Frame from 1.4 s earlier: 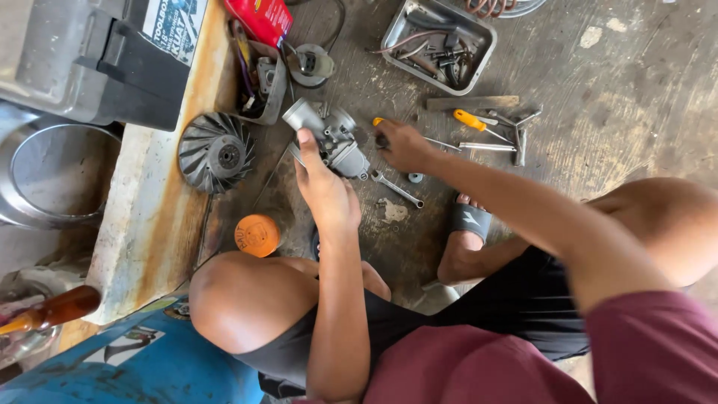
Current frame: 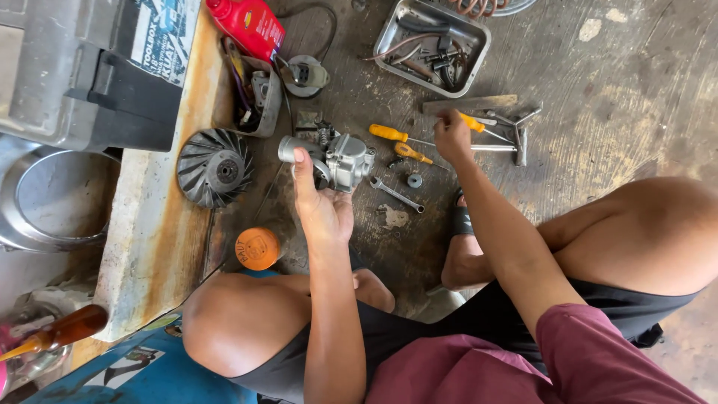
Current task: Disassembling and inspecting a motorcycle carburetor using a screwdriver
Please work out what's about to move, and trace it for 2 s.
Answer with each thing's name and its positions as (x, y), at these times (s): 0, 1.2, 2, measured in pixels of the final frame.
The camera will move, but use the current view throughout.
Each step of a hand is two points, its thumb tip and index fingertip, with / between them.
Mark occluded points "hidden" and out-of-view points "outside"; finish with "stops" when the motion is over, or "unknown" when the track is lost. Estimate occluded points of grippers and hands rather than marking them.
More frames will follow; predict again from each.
silver motorcycle carburetor: (337, 160) (347, 166) (343, 140)
long yellow-handled screwdriver: (401, 137) (403, 135) (537, 42)
left hand: (297, 153)/(306, 142) (297, 150)/(326, 145) (301, 130)/(330, 124)
right hand: (440, 122)/(439, 116) (389, 139)/(388, 126) (521, 43)/outside

